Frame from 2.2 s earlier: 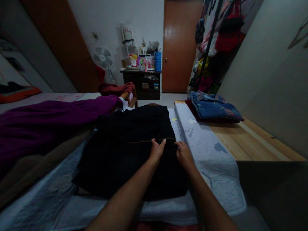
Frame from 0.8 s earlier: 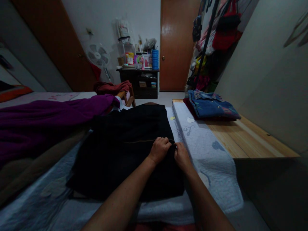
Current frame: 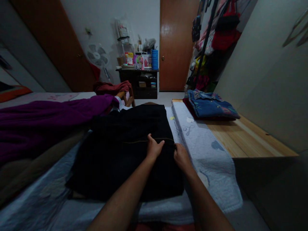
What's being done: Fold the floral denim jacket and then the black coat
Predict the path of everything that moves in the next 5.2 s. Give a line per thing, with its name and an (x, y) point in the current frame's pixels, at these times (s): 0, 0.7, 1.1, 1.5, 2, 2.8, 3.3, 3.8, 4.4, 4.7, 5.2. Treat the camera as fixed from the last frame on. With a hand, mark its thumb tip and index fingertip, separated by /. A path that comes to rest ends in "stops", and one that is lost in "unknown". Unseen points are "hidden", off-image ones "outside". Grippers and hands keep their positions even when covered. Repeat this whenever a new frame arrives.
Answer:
left hand: (163, 141)/(152, 134) (162, 140)/(157, 133) (160, 138)/(155, 131) (158, 141)/(150, 132) (171, 162)/(172, 149) (162, 160)/(160, 146) (165, 169)/(163, 150) (165, 171)/(162, 153) (164, 174)/(165, 167) (168, 157)/(169, 143) (165, 162)/(169, 153)
right hand: (177, 150)/(172, 144) (176, 150)/(173, 145) (173, 147)/(172, 146) (174, 147)/(172, 147) (174, 139)/(172, 142) (175, 144)/(174, 142) (170, 156)/(168, 146) (174, 187)/(173, 162) (182, 190)/(172, 173) (176, 154)/(170, 144) (170, 161)/(168, 149)

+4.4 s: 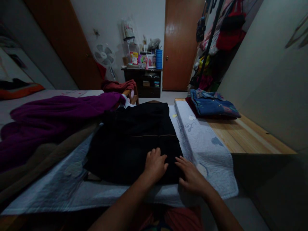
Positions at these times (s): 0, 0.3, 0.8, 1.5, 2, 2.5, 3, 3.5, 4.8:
black coat: (138, 144) (138, 144) (138, 146) (137, 144) (137, 141) (136, 139) (136, 137) stops
left hand: (166, 164)/(168, 158) (170, 150)/(172, 137) (168, 154)/(172, 147) (159, 129)/(160, 128) (154, 125)/(156, 123) (153, 127)/(155, 124) (157, 124)/(160, 121) (160, 124)/(160, 121) (161, 126)/(160, 120)
right hand: (182, 178)/(173, 163) (178, 147)/(173, 137) (172, 153)/(170, 143) (162, 132)/(164, 126) (165, 117)/(164, 116) (158, 116)/(161, 113) (162, 112)/(162, 109) (167, 105)/(165, 102) (162, 108)/(162, 108)

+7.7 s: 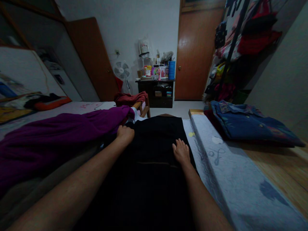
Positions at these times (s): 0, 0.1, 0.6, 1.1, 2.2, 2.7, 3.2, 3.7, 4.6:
black coat: (146, 172) (147, 173) (147, 175) (142, 176) (144, 182) (144, 173) (144, 167) stops
left hand: (132, 134)/(132, 136) (132, 132)/(133, 133) (152, 145)/(154, 144) (176, 177)/(182, 174) unknown
right hand: (174, 145)/(177, 141) (175, 145)/(177, 141) (176, 144)/(177, 140) (184, 139)/(178, 141) (195, 172)/(195, 164) (187, 139)/(186, 137) (175, 122)/(177, 125) (180, 122)/(180, 124) (176, 125)/(176, 125)

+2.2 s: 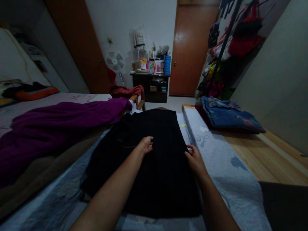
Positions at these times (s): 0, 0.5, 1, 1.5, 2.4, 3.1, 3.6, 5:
black coat: (143, 162) (143, 156) (142, 151) stops
right hand: (185, 152)/(185, 147) (179, 128)/(179, 126) (170, 114)/(171, 117) (174, 115)/(174, 116) (171, 117)/(170, 117) (171, 115)/(169, 117) (164, 119)/(165, 114) (165, 121)/(166, 119)

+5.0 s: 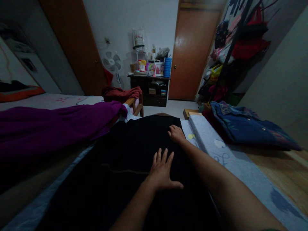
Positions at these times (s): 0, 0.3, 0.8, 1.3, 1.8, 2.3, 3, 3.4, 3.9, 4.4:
black coat: (139, 175) (138, 178) (137, 185) (136, 195) (140, 201) (139, 203) (140, 199) (141, 202) (139, 199) (138, 199)
left hand: (183, 190)/(173, 153) (174, 165)/(169, 151) (168, 163)/(167, 151) (173, 164)/(167, 151) (177, 195)/(167, 170) outside/(183, 209) outside/(192, 226) (177, 199)/(181, 186) (182, 177)/(174, 160) (183, 155)/(176, 144)
right hand: (168, 132)/(169, 128) (168, 140)/(172, 134) (172, 164)/(178, 152) (181, 223)/(182, 190) (197, 223)/(188, 200) (196, 227)/(188, 199) (194, 204)/(187, 182) (184, 210)/(185, 185) (183, 211)/(184, 184) (181, 211)/(182, 185)

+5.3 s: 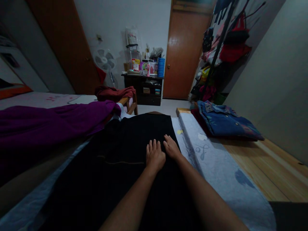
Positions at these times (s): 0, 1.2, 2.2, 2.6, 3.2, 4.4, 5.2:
black coat: (130, 173) (131, 167) (131, 167) (131, 168) (130, 174) (125, 180) (131, 181)
left hand: (162, 153)/(159, 142) (163, 153)/(158, 142) (164, 153)/(158, 142) (164, 153)/(158, 142) (160, 151)/(158, 143) (162, 151)/(160, 143) (170, 205)/(165, 182)
right hand: (164, 142)/(164, 136) (157, 133)/(159, 126) (161, 124)/(166, 120) (163, 130)/(162, 128) (162, 142)/(164, 135) (169, 195)/(173, 173) (176, 196)/(175, 177)

